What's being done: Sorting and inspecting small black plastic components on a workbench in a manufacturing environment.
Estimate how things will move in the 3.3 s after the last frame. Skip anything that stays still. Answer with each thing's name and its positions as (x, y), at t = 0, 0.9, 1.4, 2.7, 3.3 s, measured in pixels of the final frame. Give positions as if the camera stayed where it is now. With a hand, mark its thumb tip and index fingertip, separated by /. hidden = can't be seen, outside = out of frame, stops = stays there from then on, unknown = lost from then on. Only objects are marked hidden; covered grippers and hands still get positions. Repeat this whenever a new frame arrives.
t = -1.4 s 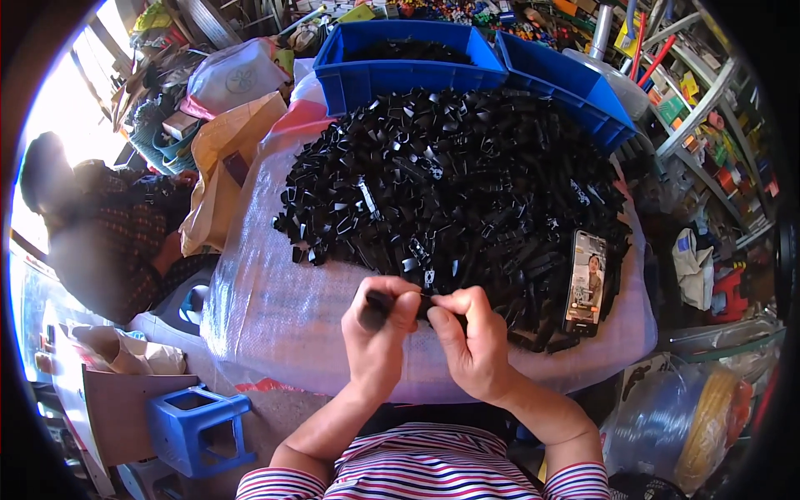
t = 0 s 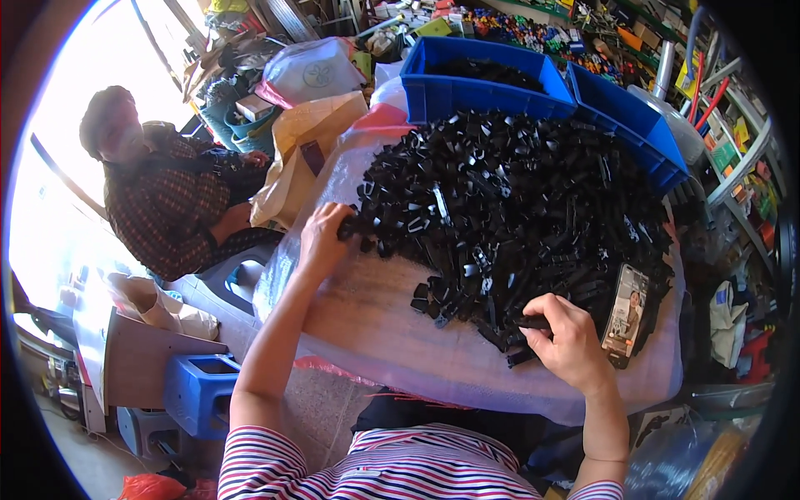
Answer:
bunch of black plastic clips: (349, 227) (444, 285) (461, 287) (459, 292) (441, 301)
long black plastic piece: (536, 322) (509, 302) (514, 312) (523, 321) (486, 298)
left hand: (350, 227)/(347, 215) (482, 298)/(476, 283) (495, 300)/(491, 285) (501, 294)/(495, 288) (473, 299)/(471, 278)
right hand: (529, 329)/(536, 314) (488, 312)/(498, 284) (484, 325)/(507, 299) (522, 329)/(528, 314) (489, 303)/(497, 295)

